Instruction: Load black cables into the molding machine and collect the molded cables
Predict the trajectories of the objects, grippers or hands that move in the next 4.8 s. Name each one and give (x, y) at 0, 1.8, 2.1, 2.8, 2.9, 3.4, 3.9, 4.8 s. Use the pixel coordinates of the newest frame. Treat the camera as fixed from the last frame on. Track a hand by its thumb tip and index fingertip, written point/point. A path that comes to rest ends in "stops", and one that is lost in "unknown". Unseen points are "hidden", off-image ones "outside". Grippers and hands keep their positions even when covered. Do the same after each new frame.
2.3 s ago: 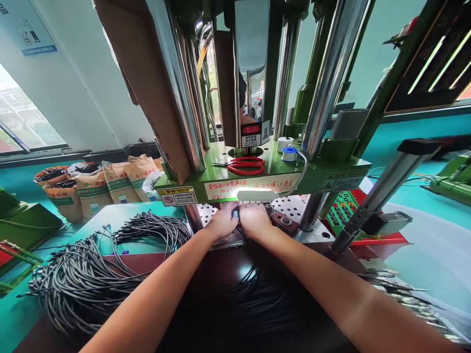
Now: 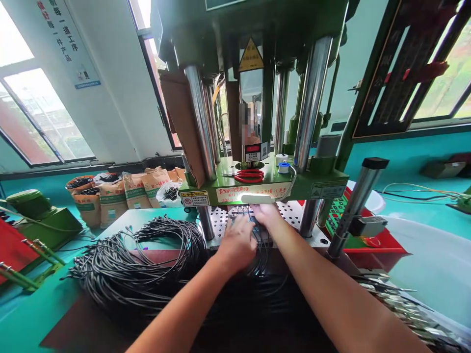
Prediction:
bunch of black cables: (258, 250) (259, 255) (259, 255) (252, 260) (248, 250) (239, 240) stops

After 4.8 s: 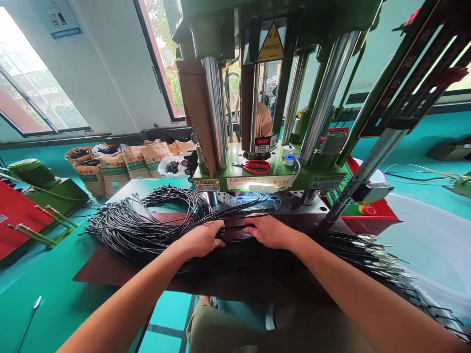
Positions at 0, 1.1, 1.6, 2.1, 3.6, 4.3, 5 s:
bunch of black cables with metal plugs: (234, 229) (267, 220) (273, 224) (317, 279) (316, 277) (315, 284) (311, 283)
left hand: (223, 242)/(228, 234) (226, 226)/(226, 230) (234, 225)/(226, 236) (300, 315)/(299, 294) (337, 283)/(331, 258) (340, 284)/(326, 271) (325, 271)/(317, 263)
right hand: (244, 229)/(241, 230) (335, 228)/(331, 228) (366, 225)/(352, 224) unknown

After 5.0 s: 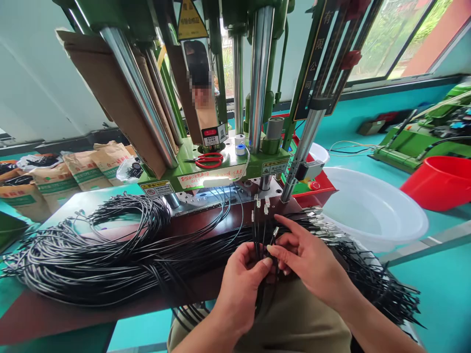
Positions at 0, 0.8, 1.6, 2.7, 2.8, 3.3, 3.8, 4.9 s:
bunch of black cables with metal plugs: (263, 273) (267, 275) (265, 277) (267, 270) (264, 274) (254, 275) (255, 277) (264, 289)
metal cable fixture bar: hidden hidden hidden hidden hidden (236, 197) (246, 190) (273, 227)
left hand: (273, 257)/(268, 250) (277, 269)/(272, 269) (271, 256)/(270, 257) (269, 250)/(273, 258) (272, 252)/(271, 257) (260, 254)/(256, 250) (264, 258)/(258, 253) (288, 255)/(281, 260)
right hand: (270, 245)/(273, 220) (272, 232)/(271, 237) (274, 223)/(269, 220) (263, 236)/(260, 212) (260, 237)/(255, 214) (236, 202)/(230, 195) (250, 212)/(243, 204) (289, 236)/(273, 229)

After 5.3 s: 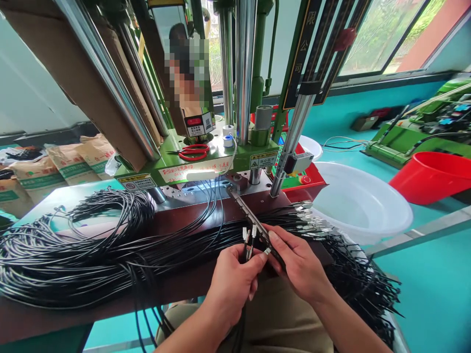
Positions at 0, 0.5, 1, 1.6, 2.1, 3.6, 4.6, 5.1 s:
metal cable fixture bar: (255, 222) (253, 223) (254, 221) (262, 223) (259, 224) (258, 226) (256, 230) (265, 231)
left hand: (268, 252)/(263, 257) (269, 252)/(265, 259) (266, 253)/(267, 261) (258, 255)/(258, 247) (259, 267)/(257, 240) (270, 248)/(262, 258) (272, 248)/(261, 256) (245, 226)/(247, 232)
right hand: (270, 233)/(256, 226) (267, 236)/(254, 228) (273, 236)/(258, 225) (279, 238)/(263, 230) (275, 237)/(260, 227) (274, 239)/(262, 227) (270, 242)/(258, 229) (279, 238)/(268, 228)

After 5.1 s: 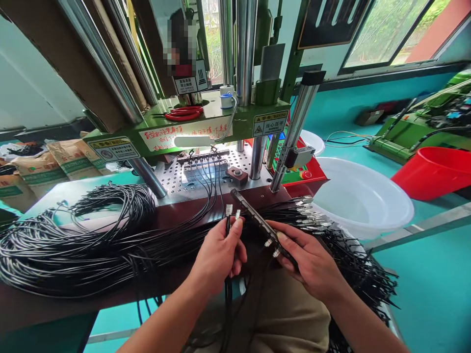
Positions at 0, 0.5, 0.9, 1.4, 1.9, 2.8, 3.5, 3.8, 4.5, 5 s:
left hand: (244, 219)/(246, 226) (263, 241)/(260, 254) (260, 241)/(253, 257) (261, 237)/(256, 253) (247, 220)/(242, 235) (248, 232)/(249, 230) (249, 231)/(247, 230) (250, 230)/(249, 230) (244, 225)/(243, 235) (244, 229)/(244, 244)
right hand: (277, 231)/(267, 222) (275, 232)/(264, 222) (274, 233)/(263, 222) stops

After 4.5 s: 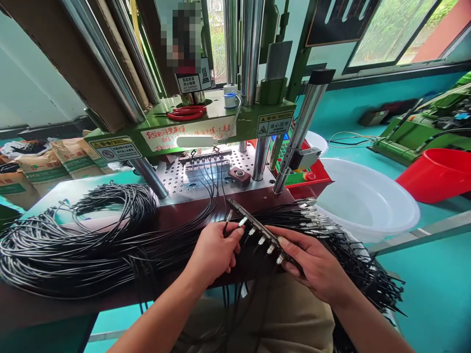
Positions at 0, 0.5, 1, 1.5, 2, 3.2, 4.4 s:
bunch of black cables: (214, 199) (214, 199) (214, 199) (214, 199) (214, 199) (214, 199) (204, 200)
bunch of black cables with metal plugs: (243, 288) (242, 288) (242, 289) (242, 286) (242, 285) (242, 285) (247, 244)
metal cable fixture bar: (262, 229) (262, 229) (263, 229) (267, 228) (265, 227) (264, 228) (257, 205)
left hand: (247, 228)/(246, 238) (247, 232)/(247, 248) (247, 225)/(246, 244) (222, 207)/(218, 205) (237, 210)/(235, 217) (238, 219)/(239, 222) (216, 185)/(219, 183)
right hand: (279, 238)/(265, 228) (278, 237)/(264, 228) (279, 238)/(264, 228) (282, 237)/(269, 226) (281, 237)/(268, 226) (280, 236)/(267, 226) (243, 185)/(240, 183)

